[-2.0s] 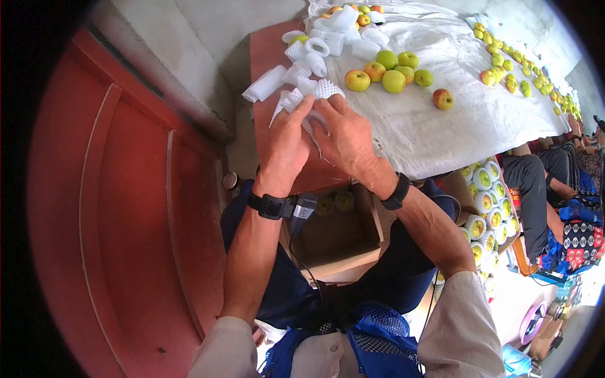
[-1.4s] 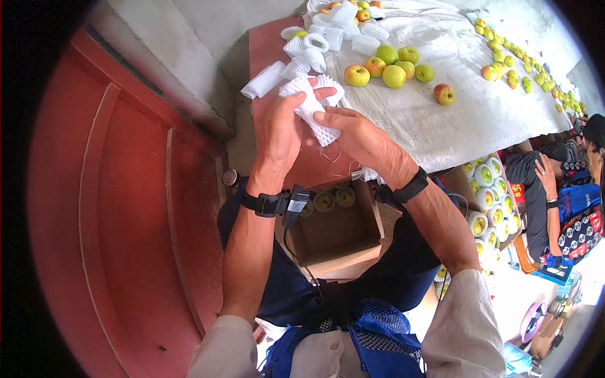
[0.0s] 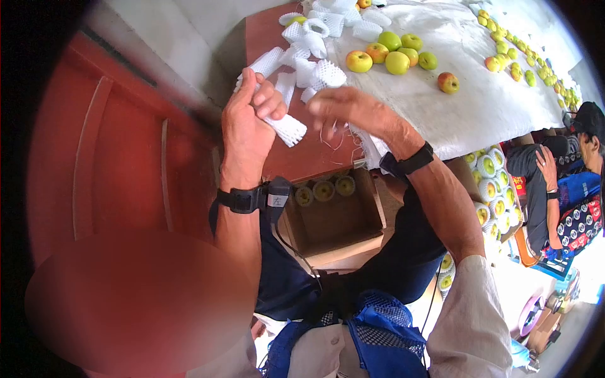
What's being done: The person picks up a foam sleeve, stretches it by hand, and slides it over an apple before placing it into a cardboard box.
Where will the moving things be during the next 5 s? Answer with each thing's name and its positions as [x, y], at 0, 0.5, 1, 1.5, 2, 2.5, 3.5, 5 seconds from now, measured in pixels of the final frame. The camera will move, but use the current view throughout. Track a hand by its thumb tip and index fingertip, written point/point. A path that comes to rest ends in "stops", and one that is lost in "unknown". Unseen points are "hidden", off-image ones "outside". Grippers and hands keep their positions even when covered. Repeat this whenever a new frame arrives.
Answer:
bunch of white foam sleeves: [277, 118] [268, 111] [285, 104] [283, 95] [277, 94] [278, 122] [275, 116] [275, 122]
white foam net sleeve: [328, 74] [328, 79] [312, 68] [313, 72] [309, 76] [309, 85] [309, 83] [318, 68]
left hand: [247, 70]/[263, 79] [236, 71]/[253, 81] [307, 84]/[305, 78] [306, 85]/[302, 71] [295, 84]/[292, 73] [281, 88]/[279, 77] [280, 79]/[274, 68] [282, 75]/[281, 76]
right hand: [314, 107]/[313, 116] [330, 79]/[337, 73] [322, 83]/[327, 71] [319, 95]/[314, 75] [312, 93]/[310, 81] [338, 79]/[332, 85] [323, 94]/[327, 102] [342, 71]/[340, 77]

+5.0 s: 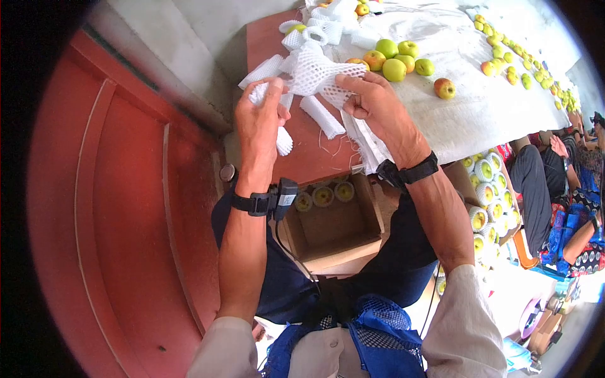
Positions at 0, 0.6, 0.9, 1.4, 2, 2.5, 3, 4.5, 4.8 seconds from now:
bunch of white foam sleeves: [276, 128] [284, 126] [281, 130] [289, 109] [290, 126] [292, 122] [298, 107] [292, 124] [266, 123]
white foam net sleeve: [318, 76] [309, 84] [307, 86] [319, 90] [319, 84] [308, 108] [317, 116] hidden hidden
left hand: [283, 82]/[281, 83] [288, 85]/[290, 86] [291, 86]/[290, 85] [318, 96]/[304, 87] [304, 93]/[306, 88] [283, 83]/[299, 75] [301, 82]/[301, 69] [268, 81]/[292, 80] [237, 72]/[254, 72]
right hand: [341, 79]/[339, 84] [326, 96]/[326, 106] [328, 90]/[332, 74] [328, 94]/[339, 83] [326, 94]/[332, 80] [313, 108]/[299, 97] [314, 107]/[302, 97] [307, 134]/[309, 129] [293, 136]/[291, 114]

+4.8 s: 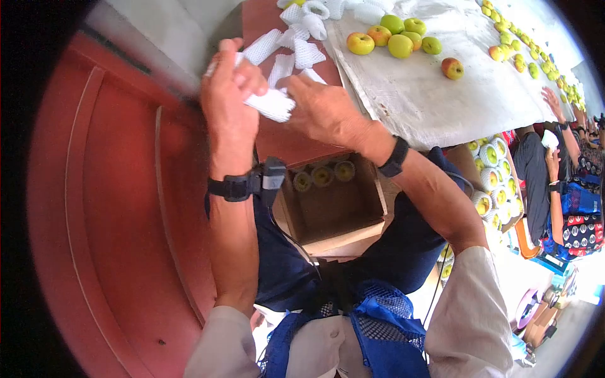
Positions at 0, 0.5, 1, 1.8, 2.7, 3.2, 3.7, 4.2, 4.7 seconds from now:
bunch of white foam sleeves: [262, 97] [240, 100] [239, 99] [264, 74] [265, 75] [268, 99] [264, 107] [264, 106] [275, 108]
white foam net sleeve: [308, 54] [301, 54] [311, 48] [294, 39] [306, 54] [301, 54] [296, 66] [317, 54] [307, 61]
left hand: [229, 42]/[248, 42] [206, 47]/[219, 52] [220, 50]/[227, 50] [293, 58]/[280, 49] [289, 65]/[276, 62] [286, 64]/[278, 58] [278, 69]/[274, 61] [275, 56]/[282, 56] [299, 61]/[292, 61]
right hand: [293, 111]/[290, 88] [314, 59]/[317, 55] [312, 56]/[316, 52] [311, 57]/[303, 52] [321, 51]/[324, 48] [328, 61]/[328, 47] [345, 41]/[324, 27] [334, 61]/[327, 53] [323, 60]/[318, 56]

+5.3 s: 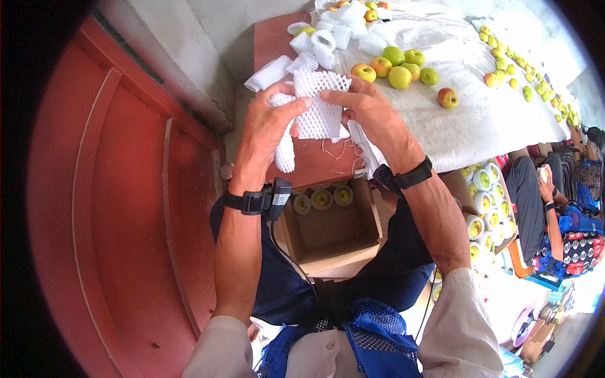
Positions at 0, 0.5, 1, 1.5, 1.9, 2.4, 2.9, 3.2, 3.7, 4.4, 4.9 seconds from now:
bunch of white foam sleeves: [284, 135] [288, 138] [290, 136] [290, 129] [297, 120] [299, 112] [296, 114] [307, 115] [304, 115] [311, 96] [329, 110]
white foam net sleeve: [320, 103] [327, 105] [327, 98] [312, 113] [315, 112] hidden hidden hidden hidden hidden hidden
left hand: [311, 99]/[302, 95] [321, 107]/[317, 104] [318, 104]/[316, 96] [290, 74]/[298, 80] [280, 73]/[298, 75] [311, 93]/[292, 73] [296, 87]/[282, 67] [308, 92]/[296, 65] [305, 90]/[306, 66] [320, 89]/[308, 56] [296, 83]/[321, 64]
right hand: [327, 92]/[325, 90] [331, 97]/[336, 84] [329, 93]/[327, 94] [310, 106]/[303, 83] [312, 104]/[307, 78] [308, 108]/[308, 75] [303, 124]/[298, 96] [298, 139]/[286, 106] [296, 152]/[299, 149] [317, 121]/[318, 110] [351, 102]/[349, 90]

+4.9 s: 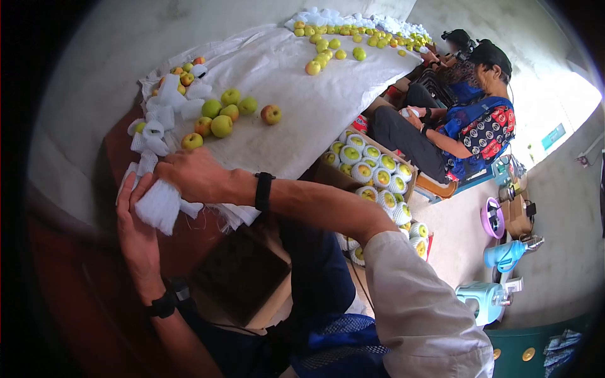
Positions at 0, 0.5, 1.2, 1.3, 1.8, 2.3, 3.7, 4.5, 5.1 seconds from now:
bunch of white foam sleeves: [159, 204] [184, 234] [208, 241] [210, 241] [227, 229] [257, 267] [187, 281] [216, 242] [150, 177]
left hand: [121, 207]/[136, 174] [156, 210]/[175, 200] [208, 222]/[218, 220] [223, 230]/[224, 222] [224, 232]/[213, 197] [250, 256]/[258, 231] [179, 237]/[181, 234] [206, 249]/[200, 230] [134, 224]/[110, 216]
right hand: [175, 185]/[168, 177] [183, 217]/[179, 210] [203, 218]/[198, 211] [208, 217]/[203, 209] [239, 237]/[238, 229] [250, 290]/[259, 289] [169, 305]/[144, 302] [213, 262]/[211, 230] [151, 190]/[165, 172]

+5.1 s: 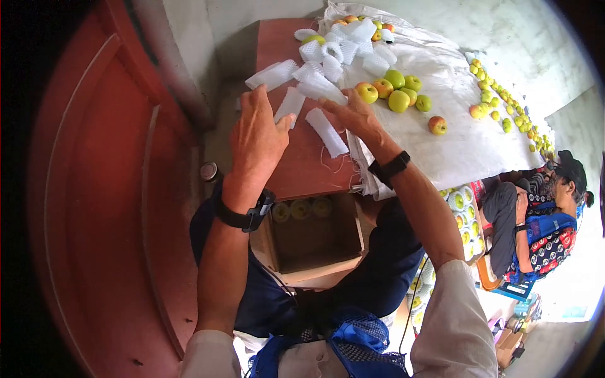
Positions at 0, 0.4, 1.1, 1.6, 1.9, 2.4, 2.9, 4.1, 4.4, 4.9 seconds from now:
white foam net sleeve: [327, 132] [327, 132] [329, 128] [332, 120] [336, 113] [340, 104] [357, 117] [345, 117] [346, 109] [342, 110]
left hand: [288, 116]/[263, 86] [279, 113]/[261, 92] [290, 119]/[280, 112] [341, 120]/[329, 108] [340, 117]/[336, 108] [328, 114]/[331, 96] [360, 135]/[359, 104] [334, 103]/[343, 108] [327, 96]/[334, 94] [322, 95]/[333, 89]
right hand: [322, 101]/[336, 97] [339, 103]/[353, 93] [346, 136]/[346, 133] [351, 129]/[344, 127] [357, 127]/[346, 128] [369, 117]/[356, 117] [366, 119]/[363, 111] [374, 111]/[361, 119] [369, 117]/[365, 118] [370, 123]/[366, 113]

